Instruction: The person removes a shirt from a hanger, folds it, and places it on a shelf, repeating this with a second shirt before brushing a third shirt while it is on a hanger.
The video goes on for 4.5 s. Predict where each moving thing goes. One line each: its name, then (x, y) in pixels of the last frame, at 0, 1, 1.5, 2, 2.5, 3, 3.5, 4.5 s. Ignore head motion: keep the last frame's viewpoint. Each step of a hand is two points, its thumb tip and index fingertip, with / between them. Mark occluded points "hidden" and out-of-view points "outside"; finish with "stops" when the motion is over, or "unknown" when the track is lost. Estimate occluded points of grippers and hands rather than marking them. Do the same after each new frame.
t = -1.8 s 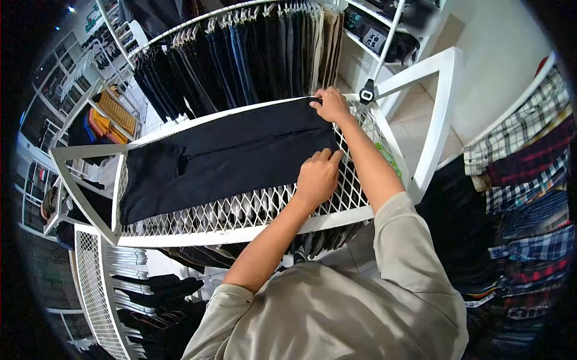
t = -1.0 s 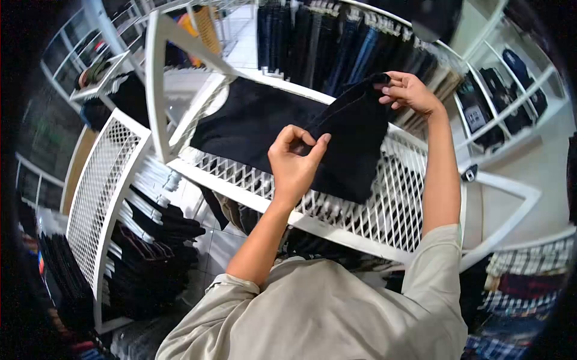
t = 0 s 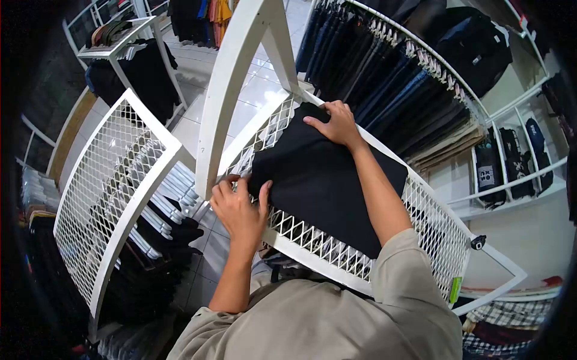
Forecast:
black T-shirt with S&C logo: (325, 180) (482, 277) (498, 281) (437, 287) (432, 283) (433, 280) (434, 283) (425, 287)
left hand: (265, 184)/(246, 178) (499, 242)/(511, 212) (502, 256)/(521, 251) (391, 308)/(403, 304) (387, 296)/(388, 292) (384, 293)/(388, 289) (387, 295)/(390, 292) (386, 307)/(372, 305)
right hand: (308, 120)/(322, 110) (516, 269)/(527, 253) (510, 289)/(517, 281) (422, 327)/(428, 320) (414, 310)/(422, 304) (402, 305)/(413, 294) (440, 303)/(442, 296) (423, 316)/(428, 313)

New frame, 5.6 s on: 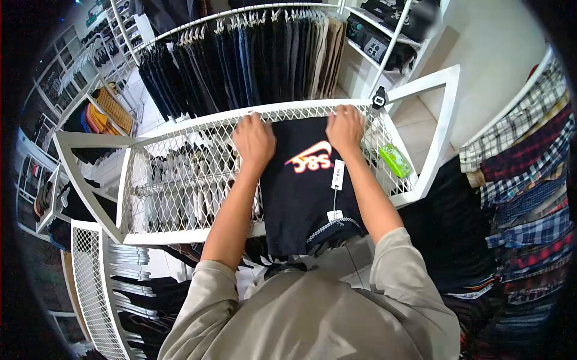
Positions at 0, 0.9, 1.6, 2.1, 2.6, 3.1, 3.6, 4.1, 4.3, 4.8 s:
black T-shirt with S&C logo: (308, 184) (311, 186) (309, 195) (313, 203) (306, 233) (233, 294) outside hidden hidden hidden
left hand: (266, 123)/(258, 118) (278, 241)/(268, 253) (283, 238)/(284, 233) (284, 249)/(286, 243) (273, 255)/(274, 248) (213, 329)/(208, 305) outside unknown
right hand: (330, 113)/(339, 109) (369, 211)/(374, 212) (338, 196)/(356, 182) (356, 192)/(369, 183) (353, 243)/(345, 233) (274, 289)/(264, 275) outside unknown

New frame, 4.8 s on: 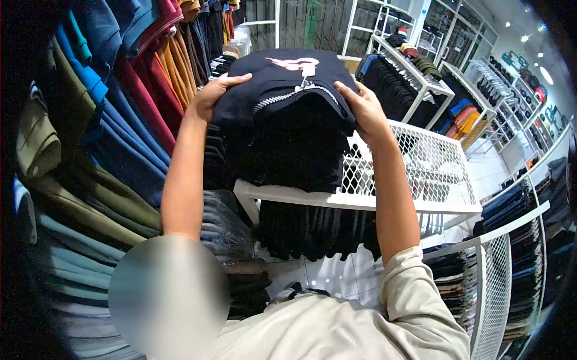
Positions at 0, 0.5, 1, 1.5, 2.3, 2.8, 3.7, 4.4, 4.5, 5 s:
black T-shirt with S&C logo: (287, 85) (291, 94) (292, 95) (308, 97) (308, 97) (308, 97) (308, 97) (308, 97) (308, 97) hidden
black T-shirt with red print: hidden hidden hidden hidden (382, 238) (384, 246) (405, 296) (431, 354) (433, 359) outside
white hanger with red label: hidden hidden hidden hidden (396, 221) (402, 221) (431, 281) (462, 357) outside outside
left hand: (249, 75)/(259, 79) (261, 56)/(264, 55) (240, 107)/(230, 91) (339, 232)/(337, 223) (391, 232)/(392, 220) (390, 235)/(395, 222) (429, 284)/(439, 271) outside/(463, 353) outside/(466, 357) outside
right hand: (337, 85)/(333, 80) (336, 63)/(335, 67) (337, 119)/(358, 104) (366, 235)/(374, 226) (395, 221)/(397, 217) (402, 222)/(405, 221) (423, 314)/(426, 316) outside outside outside

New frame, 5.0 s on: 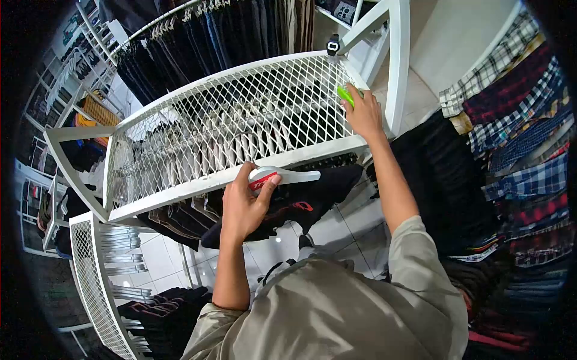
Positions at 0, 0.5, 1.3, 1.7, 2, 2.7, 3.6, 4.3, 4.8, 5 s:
black T-shirt with red print: (288, 205) (272, 235) (227, 310) (211, 314) (209, 310) (215, 310) (218, 306) (202, 309) (188, 321) (177, 319)
white hanger with red label: (269, 176) (250, 200) (197, 281) (186, 290) (182, 291) (184, 289) (180, 282) (160, 286) (173, 312) (167, 318)
green clothes brush: (348, 95) (322, 209) (356, 278) (278, 293) (291, 298) (285, 283) (290, 276) (312, 252) (204, 292) (263, 227)
left hand: (278, 177)/(258, 176) (259, 201)/(250, 193) (198, 284)/(198, 278) (191, 293)/(191, 290) (187, 293)/(189, 290) (189, 291)/(191, 288) (181, 284)/(186, 281) (161, 287)/(168, 285) (174, 312)/(166, 306) (168, 317)/(159, 315)
right hand: (345, 102)/(350, 84) (314, 218)/(335, 198) (346, 278)/(373, 273) (269, 292)/(283, 289) (277, 299)/(304, 297) (275, 283)/(297, 280) (279, 279)/(307, 274) (293, 256)/(325, 246) (207, 297)/(200, 280) (257, 233)/(271, 212)

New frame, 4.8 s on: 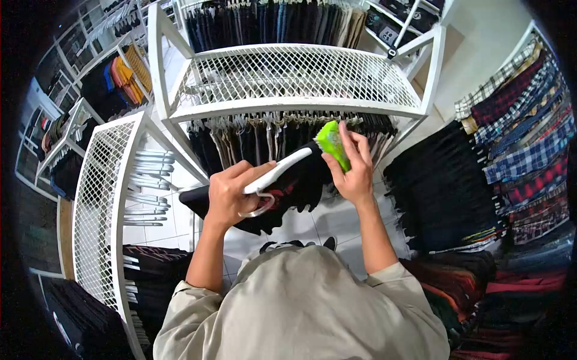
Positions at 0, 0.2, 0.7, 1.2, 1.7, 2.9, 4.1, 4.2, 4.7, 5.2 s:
black T-shirt with red print: (281, 193) (270, 188) (240, 184) (258, 183) (272, 179) (277, 184) (355, 210) (362, 215) (361, 215) (344, 184)
white hanger with red label: (266, 180) (252, 190) (250, 201) (268, 200) (277, 197) (284, 196) (374, 168) (385, 166) (383, 159) (334, 144)
green clothes brush: (332, 144) (354, 135) (348, 125) (368, 133) (376, 135) (340, 155) (398, 221) (401, 223) (403, 192) (422, 185)
left hand: (259, 188)/(272, 162) (243, 198)/(253, 176) (236, 208)/(250, 195) (252, 207)/(269, 195) (261, 203)/(280, 190) (266, 202)/(285, 190) (373, 179)/(377, 146) (380, 176)/(373, 147) (379, 173)/(377, 170) (329, 141)/(328, 160)
right hand: (326, 155)/(341, 124) (351, 138)/(363, 125) (343, 126)/(352, 111) (365, 134)/(373, 122) (371, 135)/(381, 124) (334, 164)/(341, 142) (378, 244)/(387, 213) (382, 236)/(395, 212) (397, 196)/(417, 183) (409, 182)/(435, 179)

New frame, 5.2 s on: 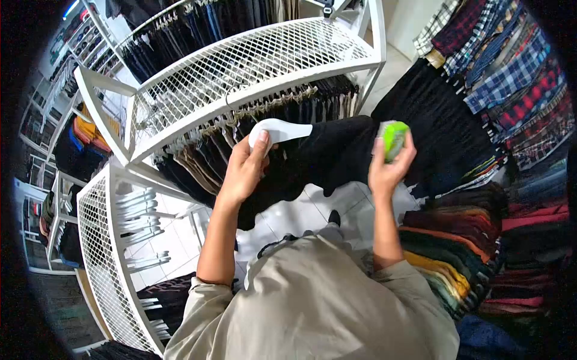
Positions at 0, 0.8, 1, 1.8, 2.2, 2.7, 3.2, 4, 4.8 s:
black T-shirt with red print: (298, 169) (278, 181) (277, 184) (273, 192) (270, 199) (272, 195) (271, 196) (241, 171) (256, 165)
white hanger with red label: (272, 131) (247, 148) (246, 156) (238, 170) (249, 172) (252, 175) (266, 179) (275, 189) (278, 190)
green clothes brush: (392, 140) (356, 134) (375, 143) (356, 142) (327, 153) (333, 146) (343, 129) (327, 142) (354, 124)
left hand: (264, 132)/(275, 149) (235, 147)/(254, 164) (236, 156)/(253, 173) (229, 171)/(248, 184) (244, 176)/(257, 182) (261, 183)/(258, 178) (254, 194)/(264, 168) (258, 188)/(271, 171) (261, 187)/(274, 173)
right hand: (377, 141)/(406, 129) (342, 136)/(373, 120) (359, 144)/(388, 131) (340, 145)/(367, 129) (313, 159)/(340, 131) (325, 155)/(343, 130) (336, 137)/(351, 111) (323, 151)/(330, 123) (347, 130)/(355, 110)

